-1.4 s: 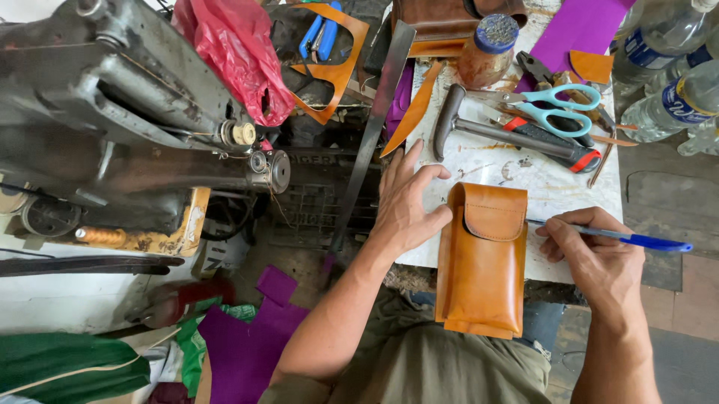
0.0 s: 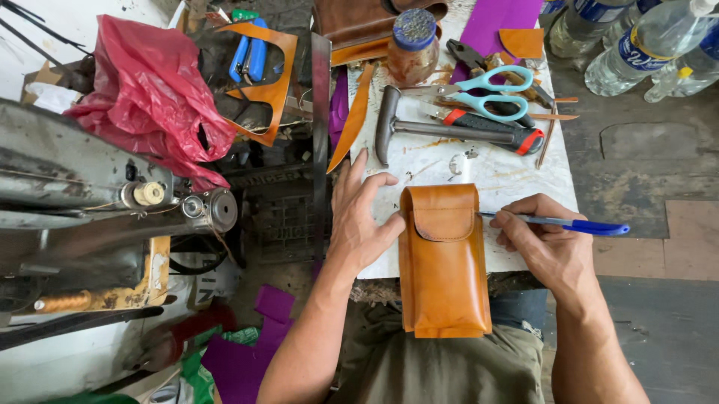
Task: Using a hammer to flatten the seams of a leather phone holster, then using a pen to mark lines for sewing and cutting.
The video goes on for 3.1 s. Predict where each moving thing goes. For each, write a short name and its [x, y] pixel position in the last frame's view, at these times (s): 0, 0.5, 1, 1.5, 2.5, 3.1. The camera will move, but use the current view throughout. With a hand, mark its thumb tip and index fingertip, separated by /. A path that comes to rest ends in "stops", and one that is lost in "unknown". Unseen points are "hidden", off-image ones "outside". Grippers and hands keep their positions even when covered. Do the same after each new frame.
blue ballpoint pen: [554, 222] [559, 223] [553, 222] [576, 260] [473, 315] [470, 321]
left hand: [393, 221]/[395, 185] [394, 218]/[395, 185] [393, 220]/[396, 186] [446, 248]/[451, 203] [404, 242]/[431, 188] [446, 242]/[447, 210]
right hand: [502, 214]/[501, 220] [506, 214]/[505, 220] [503, 215]/[504, 218] [531, 226]/[525, 223] [432, 337]/[456, 290] [427, 334]/[444, 289]

